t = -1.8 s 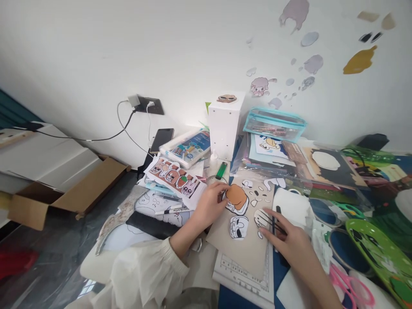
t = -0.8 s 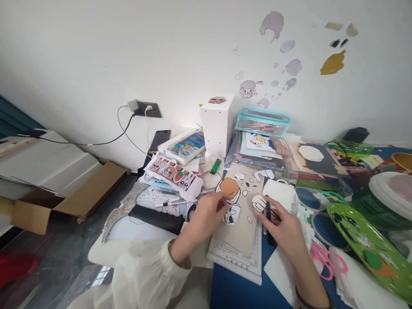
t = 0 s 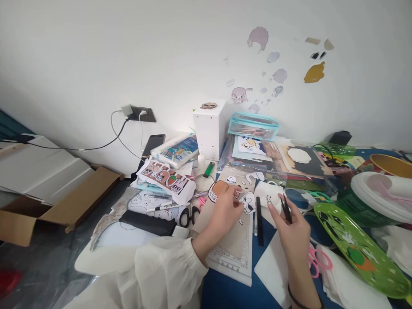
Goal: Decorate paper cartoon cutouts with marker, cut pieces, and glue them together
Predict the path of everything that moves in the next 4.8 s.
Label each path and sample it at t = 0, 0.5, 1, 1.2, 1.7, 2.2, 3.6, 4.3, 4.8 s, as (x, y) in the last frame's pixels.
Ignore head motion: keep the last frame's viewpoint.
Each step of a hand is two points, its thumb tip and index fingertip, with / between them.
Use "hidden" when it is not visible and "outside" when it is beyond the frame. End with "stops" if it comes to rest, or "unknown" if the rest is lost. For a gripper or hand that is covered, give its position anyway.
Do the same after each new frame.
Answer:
black tweezers: (285, 209) (285, 209) (283, 210) (283, 211) (285, 213) (286, 213) (278, 217) (247, 219) (244, 224)
round white face cutout: (274, 203) (273, 202) (270, 203) (270, 205) (271, 205) (272, 206) (263, 207) (222, 214) (222, 214)
left hand: (238, 204)/(243, 192) (240, 208)/(247, 200) (223, 201)/(225, 199) (238, 209)/(244, 207) (240, 209)/(247, 205) (244, 205)/(249, 201) (217, 221)/(220, 214) unknown
right hand: (269, 205)/(279, 196) (269, 206)/(277, 197) (267, 208)/(276, 197) (267, 209)/(276, 198) (269, 210)/(278, 199) (269, 210)/(278, 199) (260, 214)/(266, 201) (241, 222)/(242, 215) (239, 223)/(245, 224)

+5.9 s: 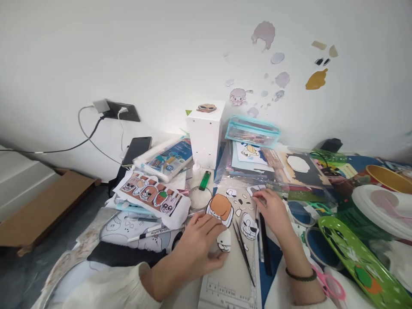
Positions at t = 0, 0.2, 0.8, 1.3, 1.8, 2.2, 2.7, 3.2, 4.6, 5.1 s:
white cartoon cutout with black markings: (249, 227) (249, 227) (249, 227) (251, 225) (244, 210) (232, 209) (236, 217) (236, 221) (238, 224) (241, 229)
small white paper piece: (256, 190) (256, 189) (264, 200) (267, 194) (265, 196) (248, 208) (248, 215) (243, 215) (241, 217) (242, 223)
left hand: (224, 249)/(229, 233) (222, 246)/(229, 232) (225, 237)/(227, 227) (253, 223)/(249, 216) (249, 211)/(244, 212) (241, 211)/(228, 208) (242, 215)/(242, 219) (240, 218)/(237, 229) (241, 219)/(243, 223) (245, 224)/(247, 226)
right hand: (252, 197)/(254, 196) (252, 196)/(254, 196) (260, 199)/(261, 200) (268, 194)/(266, 191) (265, 197)/(262, 194) (251, 204)/(252, 204) (250, 211)/(251, 210) (246, 215)/(248, 212) (246, 217)/(247, 215) (248, 221)/(248, 225)

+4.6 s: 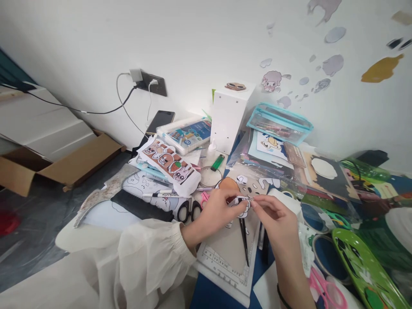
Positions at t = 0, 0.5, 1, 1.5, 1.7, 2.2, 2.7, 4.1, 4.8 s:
white cartoon cutout with black markings: (242, 207) (245, 211) (245, 211) (244, 215) stops
small white paper piece: (248, 198) (250, 204) (251, 204) stops
right hand: (253, 202)/(254, 200) (254, 205)/(253, 209) stops

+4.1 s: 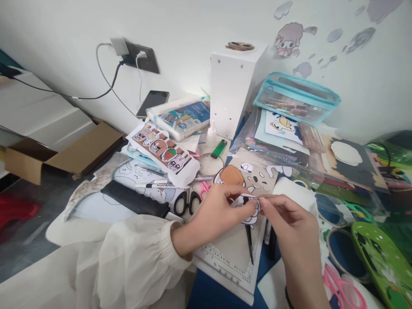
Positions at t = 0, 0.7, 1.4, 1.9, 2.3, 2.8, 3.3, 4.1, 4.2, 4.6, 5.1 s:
white cartoon cutout with black markings: (248, 209) (249, 210) (249, 210) (249, 210) (248, 207) (247, 204) (248, 207) (249, 223) (248, 222) (246, 225) (247, 246)
left hand: (255, 202)/(257, 208) (256, 204)/(256, 209) (256, 204)/(258, 209) (256, 204)/(258, 209) (255, 201)/(258, 206) (254, 199)/(259, 204) (253, 209)/(255, 212) (247, 229)/(251, 226) (249, 231)/(249, 227) (249, 242)/(235, 233) outside/(228, 256)
right hand: (261, 201)/(259, 207) (262, 201)/(260, 205) (264, 200)/(259, 204) (261, 203)/(258, 205) (260, 201)/(259, 203) (266, 199)/(258, 197) (274, 200)/(264, 198) (255, 217)/(260, 224) (255, 218)/(260, 226) (262, 225)/(266, 235) (272, 249)/(276, 258)

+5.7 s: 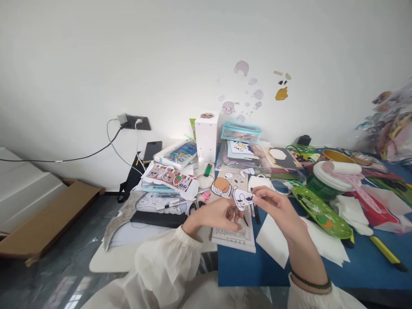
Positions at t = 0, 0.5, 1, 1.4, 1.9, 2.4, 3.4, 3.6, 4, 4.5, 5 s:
black tweezers: (238, 204) (238, 204) (238, 204) (238, 204) (238, 204) (238, 204) (243, 197) (241, 195) (236, 194) stops
white cartoon cutout with black markings: (243, 199) (233, 211) (226, 213) stops
left hand: (241, 230)/(241, 221) (209, 214)/(212, 215) (219, 228)/(227, 221) (221, 229)/(229, 222) (225, 230)/(230, 219) (234, 233)/(232, 218) (234, 233)/(233, 219) (233, 232)/(233, 219) (233, 232)/(232, 218) (230, 229)/(230, 219) (229, 227)/(229, 220)
right hand: (254, 197)/(256, 202) (241, 211)/(245, 217) (233, 212)/(236, 217) (233, 211)/(236, 216) (234, 212)/(236, 215) (242, 209)/(246, 212) (249, 201)/(253, 203) (248, 197)/(250, 198) (229, 179)/(231, 175) (229, 181)/(231, 177) (229, 181)/(231, 179)

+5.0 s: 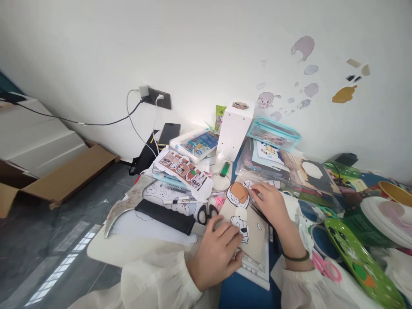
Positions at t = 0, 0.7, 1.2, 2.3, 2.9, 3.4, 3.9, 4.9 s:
tiny white outlined paper piece: (248, 185) (236, 195) (235, 198) (242, 227) (247, 240) (248, 241) (244, 246) (209, 216)
left hand: (242, 249)/(245, 241) (242, 248)/(245, 241) (238, 247)/(244, 240) (242, 230)/(245, 228) (250, 248)/(248, 241) (250, 247)/(247, 241) (253, 254)/(242, 249) (213, 214)/(213, 213)
right hand: (249, 190)/(251, 187) (235, 198)/(236, 196) (233, 197)/(234, 196) (244, 224)/(240, 231) (248, 238)/(245, 244) (249, 236)/(244, 245) (246, 242)/(245, 250) (273, 237)/(270, 238)

